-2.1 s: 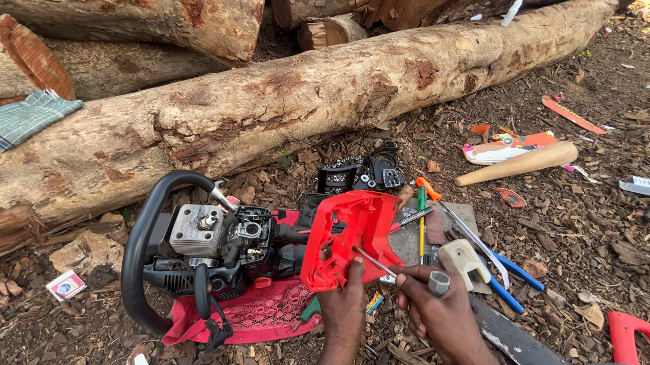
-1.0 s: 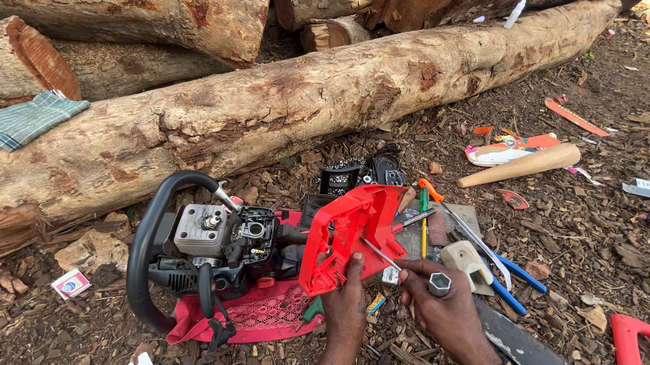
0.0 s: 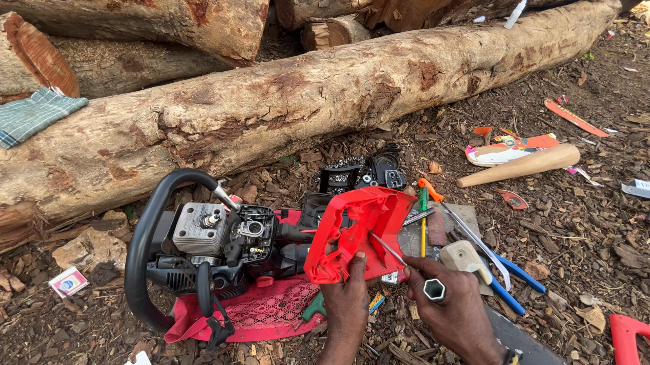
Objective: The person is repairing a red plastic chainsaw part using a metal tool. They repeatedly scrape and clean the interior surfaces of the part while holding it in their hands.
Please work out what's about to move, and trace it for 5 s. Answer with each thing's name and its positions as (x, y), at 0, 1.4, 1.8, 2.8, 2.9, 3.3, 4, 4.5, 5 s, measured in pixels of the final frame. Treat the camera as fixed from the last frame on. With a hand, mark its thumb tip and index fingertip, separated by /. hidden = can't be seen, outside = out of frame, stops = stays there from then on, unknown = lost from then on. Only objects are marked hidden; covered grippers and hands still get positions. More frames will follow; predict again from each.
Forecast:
red plastic chainsaw cover: (357, 231) (356, 229) (355, 229) (355, 228) (354, 227) (357, 227) (370, 231) (378, 248) (379, 245)
metal screwdriver-socket wrench (scrench): (406, 266) (408, 265) (405, 268) (399, 264) (398, 264) (400, 261) (410, 265) (426, 268) (422, 267)
left hand: (359, 255)/(339, 239) (356, 252)/(333, 235) (356, 252)/(333, 234) (358, 252)/(337, 235) (357, 251)/(334, 232) (359, 251)/(347, 231) (366, 254)/(356, 236) (369, 258)/(363, 243) (369, 257)/(363, 242)
right hand: (407, 274)/(403, 258) (407, 268)/(404, 269) (406, 271)/(402, 271) (407, 288)/(402, 260) (412, 298)/(402, 256) (409, 288)/(401, 259) (410, 270)/(409, 263) (431, 269)/(424, 268) (423, 268)/(413, 267)

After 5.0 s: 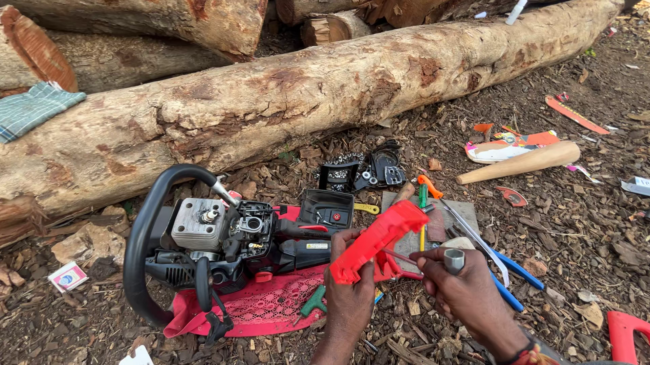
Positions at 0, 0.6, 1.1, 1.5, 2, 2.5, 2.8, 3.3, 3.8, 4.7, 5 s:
red plastic chainsaw cover: (378, 241) (408, 273) (411, 276) (362, 226) (372, 230) (375, 232) (370, 231) (349, 225) (350, 225) (372, 231) (374, 240)
metal screwdriver-socket wrench (scrench): (420, 264) (466, 232) (439, 243) (475, 233) (413, 265) (408, 268) (402, 271) (375, 279) (388, 273) (401, 270) (401, 284)
left hand: (368, 254)/(362, 238) (372, 271)/(392, 229) (382, 278)/(383, 233) (340, 242)/(339, 224) (353, 248)/(352, 226) (355, 246)/(357, 238) (352, 246)/(349, 224) (335, 241)/(326, 225) (332, 241)/(327, 224) (335, 233)/(350, 225) (344, 235)/(353, 229)
right hand: (422, 264)/(412, 263) (475, 235)/(471, 212) (461, 263)/(444, 226) (485, 235)/(471, 225) (416, 264)/(412, 266) (416, 269)/(409, 271) (406, 278)/(404, 273) (389, 313)/(378, 270) (394, 279)/(386, 270) (401, 277)/(401, 271) (403, 286)/(403, 280)

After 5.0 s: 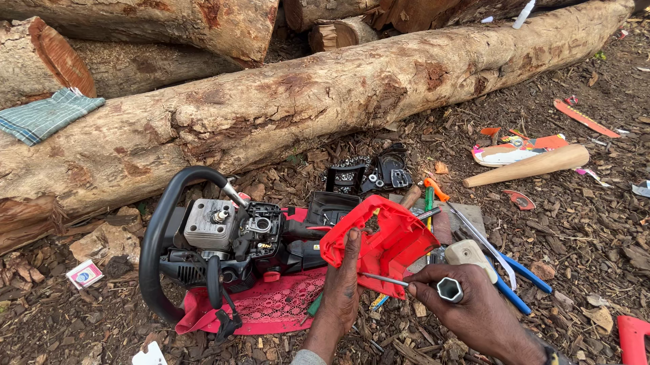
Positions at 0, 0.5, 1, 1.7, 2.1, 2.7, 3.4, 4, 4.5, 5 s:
red plastic chainsaw cover: (380, 241) (383, 238) (383, 238) (387, 245) (381, 262) (389, 272) (380, 264) (389, 239) (386, 229) (389, 226)
metal screwdriver-socket wrench (scrench): (407, 285) (393, 283) (395, 282) (411, 281) (410, 272) (395, 285) (375, 294) (378, 281) (388, 282) (385, 274)
left hand: (350, 236)/(359, 231) (318, 233)/(372, 233) (321, 233)/(374, 237) (342, 244)/(362, 237) (345, 235)/(362, 235) (367, 251)/(377, 246) (346, 237)/(352, 231) (332, 231)/(344, 231) (360, 236)/(365, 235) (334, 230)/(342, 223)
right hand: (409, 287)/(409, 282) (397, 293)/(396, 283) (398, 292)/(396, 285) (418, 284)/(414, 283) (420, 281)/(406, 269) (411, 309)/(396, 280) (397, 350)/(380, 287) (389, 317)/(383, 278) (395, 308)/(384, 274) (391, 299)/(386, 274)

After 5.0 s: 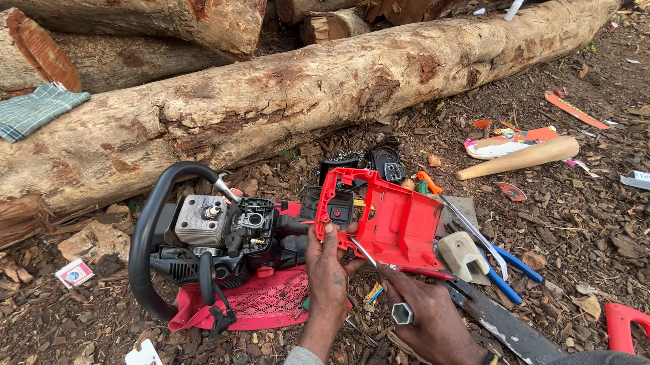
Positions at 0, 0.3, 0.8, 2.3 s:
red plastic chainsaw cover: (382, 220) (384, 219) (379, 213) (415, 210)
metal screwdriver-socket wrench (scrench): (379, 268) (382, 266) (387, 266) (495, 248)
left hand: (327, 225)/(336, 217) (324, 221)/(336, 217) (336, 224)/(343, 216) (368, 252)/(366, 216)
right hand: (384, 292)/(380, 267) (390, 288)/(383, 262) (393, 283)/(386, 260) (495, 216)/(486, 217)

